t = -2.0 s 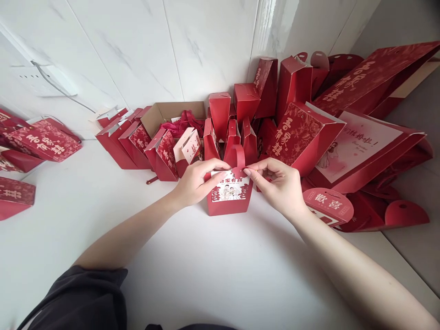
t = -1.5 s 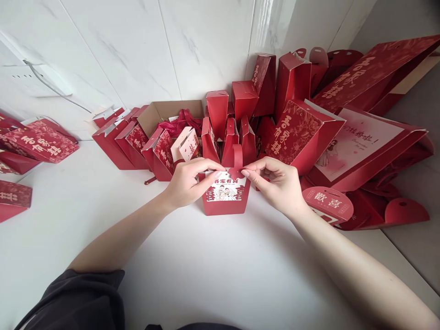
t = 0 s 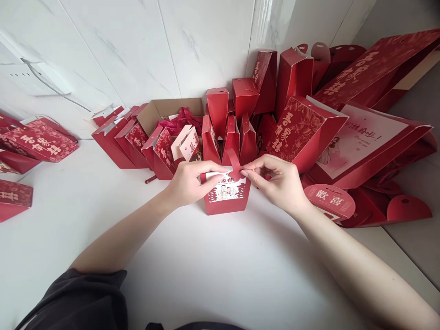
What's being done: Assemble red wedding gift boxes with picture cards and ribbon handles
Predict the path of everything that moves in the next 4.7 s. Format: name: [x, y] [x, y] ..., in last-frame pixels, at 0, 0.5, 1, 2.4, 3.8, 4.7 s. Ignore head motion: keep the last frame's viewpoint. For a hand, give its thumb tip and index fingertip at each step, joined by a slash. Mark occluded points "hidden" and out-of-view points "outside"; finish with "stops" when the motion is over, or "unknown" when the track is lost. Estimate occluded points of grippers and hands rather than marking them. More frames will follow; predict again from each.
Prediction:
left hand: [223, 177]/[230, 173] [223, 175]/[231, 169] [224, 178]/[224, 180] [229, 173]/[226, 179] [233, 177]/[230, 180] [233, 185]/[230, 170]
right hand: [245, 172]/[245, 172] [245, 168]/[248, 171] [242, 177]/[242, 180] [241, 182]/[243, 178] [242, 179]/[242, 180] [248, 178]/[245, 182]

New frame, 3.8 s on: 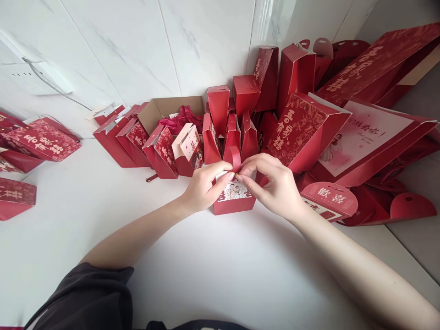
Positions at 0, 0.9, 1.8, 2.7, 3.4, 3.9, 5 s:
red ribbon handle: [235, 159] [239, 165] [247, 162] [248, 167] [226, 190] [223, 189] [249, 194]
left hand: [233, 175]/[231, 178] [234, 182]/[231, 167] [237, 193]/[235, 174] [230, 176]/[229, 171] [227, 178]/[234, 169] [228, 178]/[237, 169] [229, 182]/[237, 175]
right hand: [242, 176]/[243, 177] [249, 175]/[245, 179] [242, 192]/[234, 186] [239, 178]/[238, 169] [240, 175]/[238, 171] [242, 174]/[238, 171] [248, 180]/[238, 183]

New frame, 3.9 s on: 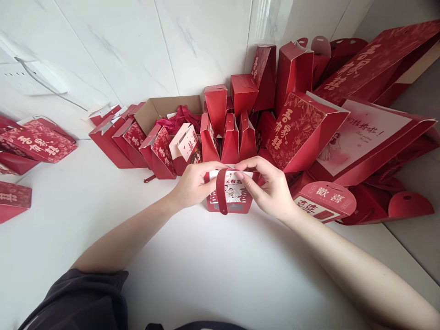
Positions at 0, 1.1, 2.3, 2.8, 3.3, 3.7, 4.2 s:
red ribbon handle: [221, 190] [247, 195] [236, 169] [234, 169] [235, 168] stops
left hand: [226, 179]/[235, 170] [227, 183]/[235, 176] [223, 179]/[230, 181] [224, 180]/[229, 181] [229, 184]/[233, 178] [229, 180]/[228, 182] [229, 180]/[231, 177]
right hand: [240, 175]/[236, 171] [246, 181]/[236, 184] [243, 178]/[240, 177] stops

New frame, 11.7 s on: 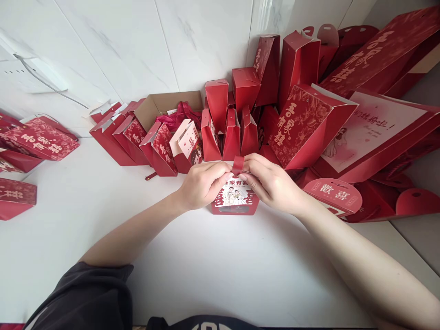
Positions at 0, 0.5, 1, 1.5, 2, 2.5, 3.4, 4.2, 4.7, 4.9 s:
left hand: [230, 174]/[229, 180] [237, 181]/[239, 174] [239, 181]/[232, 180] [237, 181]/[232, 170] [228, 179]/[228, 175] [227, 176]/[226, 179] [226, 181]/[230, 179] [226, 182]/[231, 180] [233, 185]/[230, 176] [234, 180]/[232, 174]
right hand: [244, 176]/[243, 180] [249, 174]/[245, 176] [241, 176]/[241, 177] [242, 169]/[243, 169] [236, 181]/[235, 175] [239, 178]/[236, 178] [241, 181]/[238, 180] [241, 184]/[241, 183] [239, 180]/[238, 180] [240, 176]/[239, 178]

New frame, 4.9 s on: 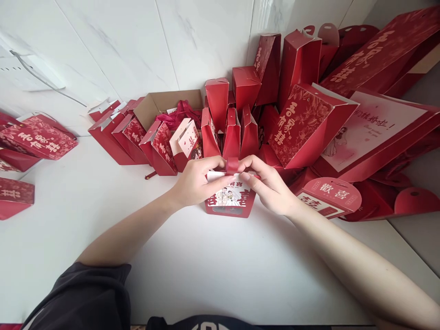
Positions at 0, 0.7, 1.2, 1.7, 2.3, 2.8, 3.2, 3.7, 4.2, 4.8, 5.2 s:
red gift box with picture card: [230, 195] [232, 175] [227, 177] [221, 186] [221, 187] [221, 186] [221, 186] [231, 192] [234, 193] [235, 197] [240, 183]
red ribbon handle: [232, 166] [234, 138] [226, 139] [221, 153] [221, 155] [221, 155] [222, 155] [237, 164] [238, 164] [241, 170] [248, 146]
left hand: [235, 179]/[233, 173] [221, 170]/[221, 159] [215, 166]/[216, 155] [220, 169]/[216, 173] [220, 169]/[218, 174] [222, 169]/[209, 179] [223, 168]/[211, 178] [230, 180]/[228, 179] [233, 187]/[230, 178] [237, 193]/[231, 185] [233, 192]/[234, 172]
right hand: [241, 175]/[240, 177] [247, 157]/[237, 154] [244, 165]/[233, 162] [237, 182]/[233, 166] [236, 181]/[228, 170] [233, 186]/[226, 170] [234, 184]/[230, 170] [237, 176]/[237, 175] [239, 175]/[238, 174] [241, 180]/[254, 187] [250, 157]/[249, 166]

